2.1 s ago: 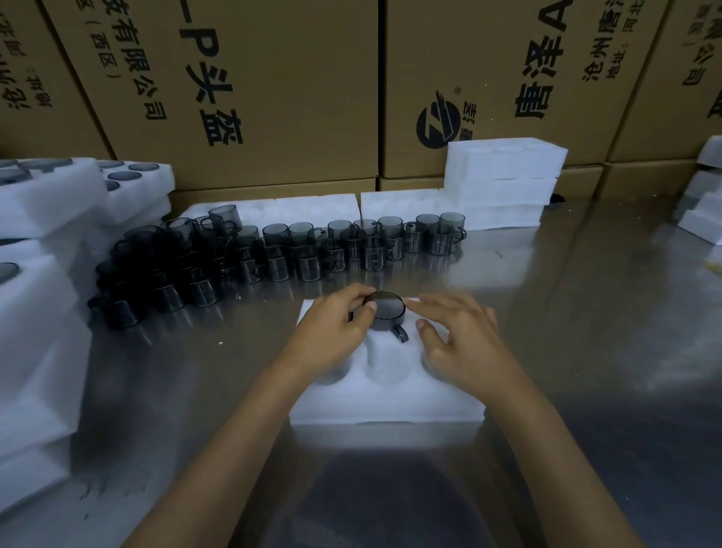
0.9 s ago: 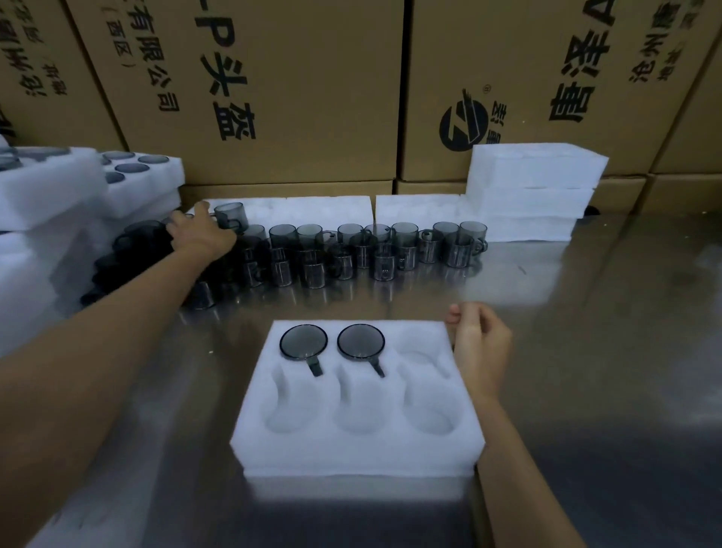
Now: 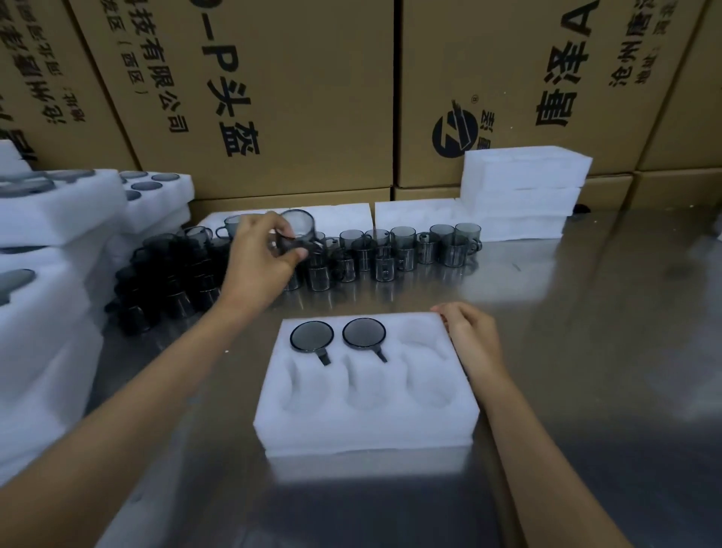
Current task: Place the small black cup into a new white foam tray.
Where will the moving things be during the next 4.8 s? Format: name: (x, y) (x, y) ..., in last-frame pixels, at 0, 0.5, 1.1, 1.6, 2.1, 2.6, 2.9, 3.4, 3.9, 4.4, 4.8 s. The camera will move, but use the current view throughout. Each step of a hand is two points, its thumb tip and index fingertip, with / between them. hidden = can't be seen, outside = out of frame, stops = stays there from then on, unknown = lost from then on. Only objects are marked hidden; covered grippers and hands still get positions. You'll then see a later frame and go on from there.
small black glass cup: (294, 230) (422, 315) (422, 321) (424, 321) (417, 326) stops
small black glass cup: hidden (191, 242) (191, 242) (191, 242) (191, 242) (191, 242) (191, 242) (197, 239) (201, 237) (276, 260) (299, 335)
left hand: (303, 249)/(294, 238) (416, 340)/(412, 318) (424, 347)/(417, 283) (439, 368)/(416, 282) (420, 350)/(411, 293) (405, 353)/(411, 333) (404, 353)/(419, 323) (225, 239)/(203, 229) (197, 250)/(196, 245) (296, 274)/(290, 253) (335, 357)/(310, 297)
right hand: (441, 313)/(429, 316) (449, 314)/(446, 287) (447, 320)/(436, 298) (446, 325)/(436, 301) (440, 338)/(422, 306) (461, 344)/(426, 337) (461, 341)/(438, 324) (469, 315)/(451, 311) (465, 316)/(449, 313) (475, 322)/(456, 315) (358, 302)/(346, 296)

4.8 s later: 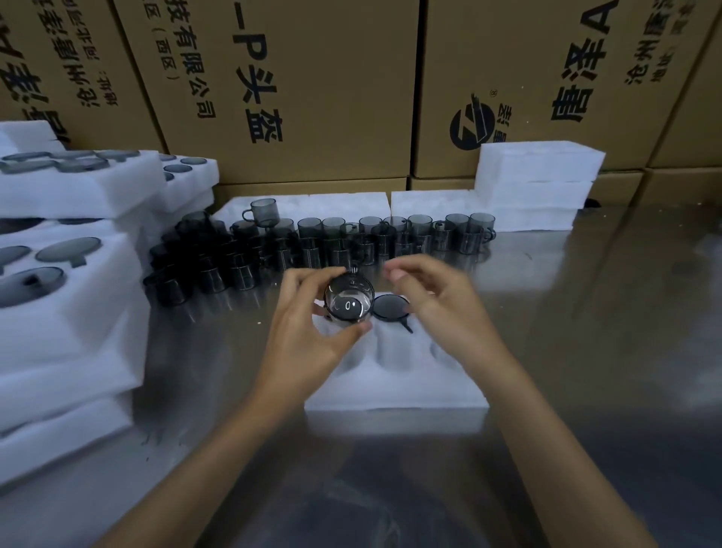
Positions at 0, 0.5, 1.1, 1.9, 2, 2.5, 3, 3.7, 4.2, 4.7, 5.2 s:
small black glass cup: (349, 297) (341, 337) (337, 345) (336, 352) (337, 350) (344, 350) stops
small black glass cup: hidden hidden hidden hidden hidden hidden (205, 222) (377, 297) (396, 339) (398, 345) (395, 351)
left hand: (370, 324)/(350, 269) (343, 335)/(336, 312) (324, 334)/(318, 305) (321, 346)/(320, 309) (313, 323)/(314, 309) (235, 236)/(210, 218) (214, 233)/(200, 222) (386, 330)/(369, 262) (404, 371)/(386, 304) (390, 347)/(387, 317) (393, 358)/(384, 335)
right hand: (393, 275)/(382, 270) (355, 313)/(342, 308) (353, 323)/(343, 319) (358, 339)/(337, 331) (361, 332)/(338, 326) (368, 288)/(373, 311) (363, 287)/(373, 308) (405, 277)/(388, 273) (411, 314)/(402, 324) (414, 328)/(398, 314) (410, 335)/(391, 325)

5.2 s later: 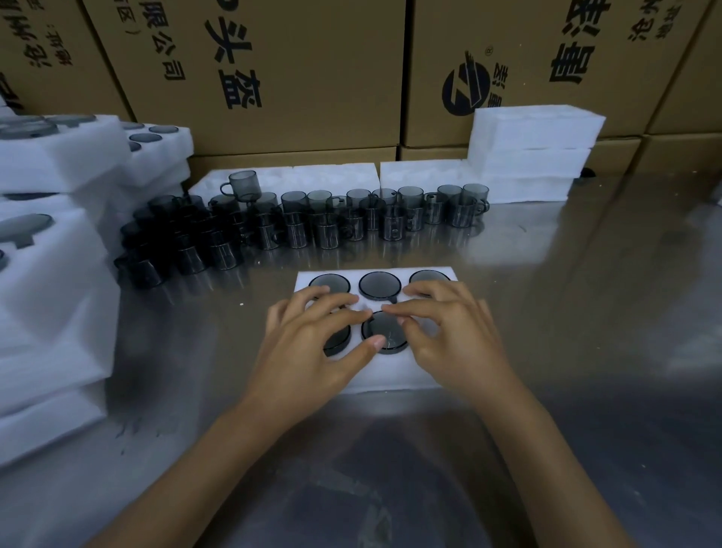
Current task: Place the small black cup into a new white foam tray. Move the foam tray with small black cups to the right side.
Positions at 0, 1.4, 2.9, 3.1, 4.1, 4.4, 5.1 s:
white foam tray: (381, 332) (381, 332) (381, 332) (381, 332) (387, 332) (473, 328) (567, 284)
small black glass cup: (329, 284) (329, 284) (329, 284) (329, 284) (336, 283) (419, 295) (498, 249)
small black glass cup: (379, 286) (379, 286) (379, 286) (379, 286) (383, 282) (466, 280) (550, 246)
small black glass cup: (429, 278) (429, 278) (429, 278) (429, 278) (432, 275) (508, 268) (597, 241)
small black glass cup: (337, 338) (337, 338) (337, 338) (337, 338) (336, 338) (453, 339) hidden
small black glass cup: (385, 331) (397, 325) (397, 325) (397, 325) (393, 326) (506, 321) (586, 280)
small black glass cup: (245, 185) (257, 185) (454, 309) (455, 315) (452, 317) (545, 302) (639, 273)
left hand: (382, 340)/(372, 314) (247, 195)/(246, 189) (447, 318)/(437, 271) (445, 331)/(438, 279) (363, 270)/(372, 248) (332, 293)/(331, 282) (355, 298)/(353, 279)
right hand: (400, 314)/(380, 303) (458, 259)/(448, 261) (467, 295)/(453, 285) (466, 308)/(453, 298) (455, 315)/(439, 294) (569, 294)/(561, 276) (480, 284)/(474, 247)

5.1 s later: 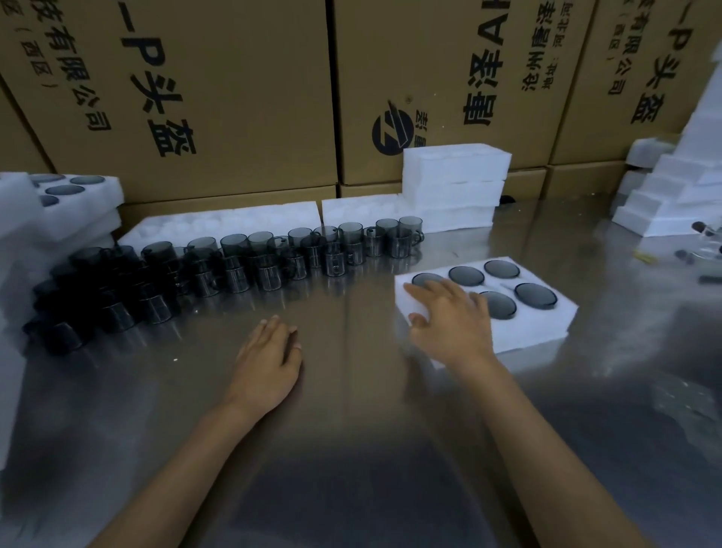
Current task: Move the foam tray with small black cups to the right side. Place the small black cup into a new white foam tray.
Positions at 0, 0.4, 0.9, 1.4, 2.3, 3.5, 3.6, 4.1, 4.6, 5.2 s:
white foam tray: (487, 308) (531, 282) stops
small black glass cup: (428, 279) (455, 269) (485, 258) stops
small black glass cup: (466, 276) (517, 254) stops
small black glass cup: (502, 269) (549, 250) stops
small black glass cup: (498, 305) (545, 278) stops
small black glass cup: (536, 296) (582, 273) stops
white foam tray: (456, 163) (456, 163) (450, 164) (465, 119) (382, 325) (372, 351) (363, 374) stops
small black glass cup: (399, 245) (399, 245) (399, 245) (399, 245) hidden (351, 277) (348, 297) (334, 305) (315, 315) (319, 316)
left hand: (297, 340)/(295, 320) (363, 301)/(372, 295) (358, 278)/(365, 279) (360, 277)/(369, 280) (325, 298)/(330, 286) (317, 310)/(317, 289) (312, 317)/(311, 294) (328, 321)/(323, 285) (306, 291)/(321, 292) (304, 300)/(321, 291)
right hand: (415, 314)/(408, 279) (456, 258)/(459, 236) (438, 183)/(436, 152) (434, 161)/(428, 139) (343, 271)/(344, 280) (336, 292)/(364, 254) (326, 308)/(345, 264) (358, 297)/(345, 296) (320, 326)/(331, 331) (322, 331)/(323, 293)

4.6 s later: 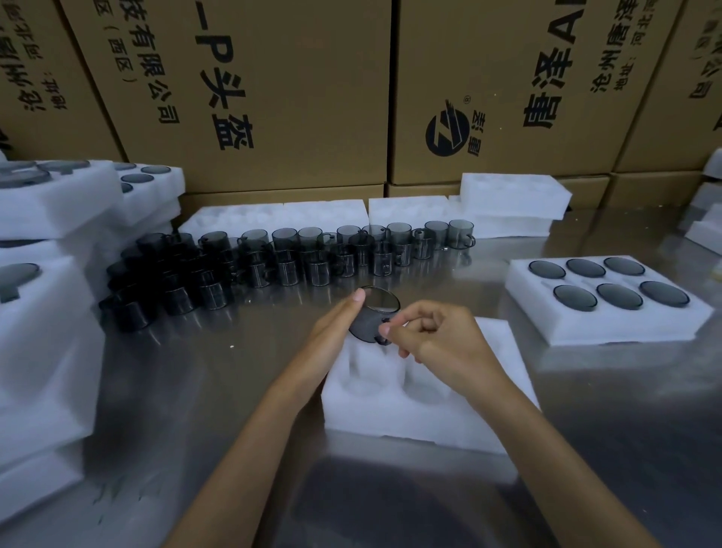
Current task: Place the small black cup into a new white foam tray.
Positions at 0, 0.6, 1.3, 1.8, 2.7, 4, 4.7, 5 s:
white foam tray: (426, 382) (426, 382) (426, 382) (404, 356) (398, 367) stops
small black glass cup: (375, 315) (376, 316) (375, 326) (346, 318) stops
small black glass cup: hidden hidden hidden hidden (389, 264) (397, 312) (393, 323) (393, 321)
left hand: (368, 291)/(378, 292) (365, 299)/(376, 291) (361, 329)/(366, 291) (336, 315)/(336, 295) (372, 299)/(366, 244) (384, 310)/(389, 283) (381, 317)/(386, 304) (380, 313)/(381, 308)
right hand: (380, 327)/(390, 332) (381, 332)/(383, 294) (385, 343)/(379, 314) (382, 285)/(377, 264) (393, 296)/(404, 286) (423, 322)/(404, 279) (423, 329)/(398, 297) (414, 323)/(392, 301)

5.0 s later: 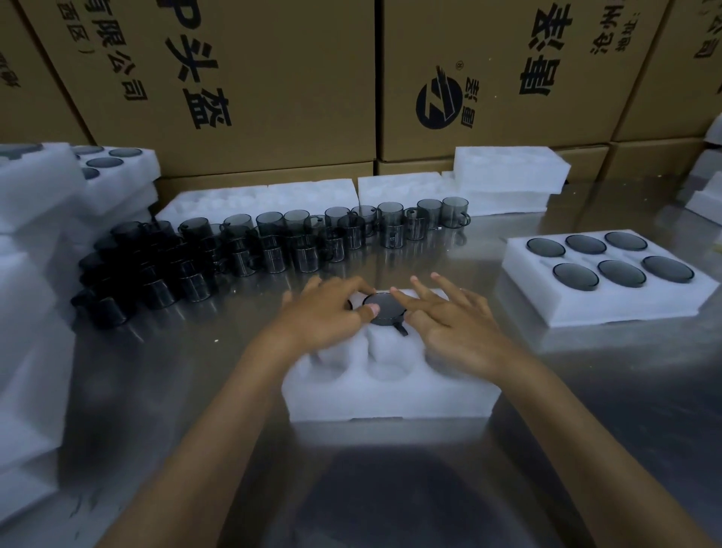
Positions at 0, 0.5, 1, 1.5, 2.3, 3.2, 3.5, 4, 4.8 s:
small black glass cup: (307, 258) (310, 261) (414, 253) (441, 296) (447, 307) (440, 306) stops
small black glass cup: (393, 235) (393, 235) (393, 235) (393, 235) (393, 235) (394, 228) (395, 225) (412, 215) (454, 344)
left hand: (371, 300)/(373, 295) (307, 264)/(307, 253) (397, 281)/(401, 265) (441, 307)/(432, 251) (433, 298)/(439, 273) (410, 252)/(419, 247) (400, 243)/(396, 227) (387, 222)/(398, 218) (418, 333)/(454, 293)
right hand: (407, 310)/(384, 287) (485, 282)/(471, 274) (472, 268)/(455, 249) (468, 306)/(465, 276) (462, 318)/(451, 277) (488, 282)/(469, 297) (493, 283)/(468, 300) (481, 298)/(464, 304) (466, 318)/(463, 317)

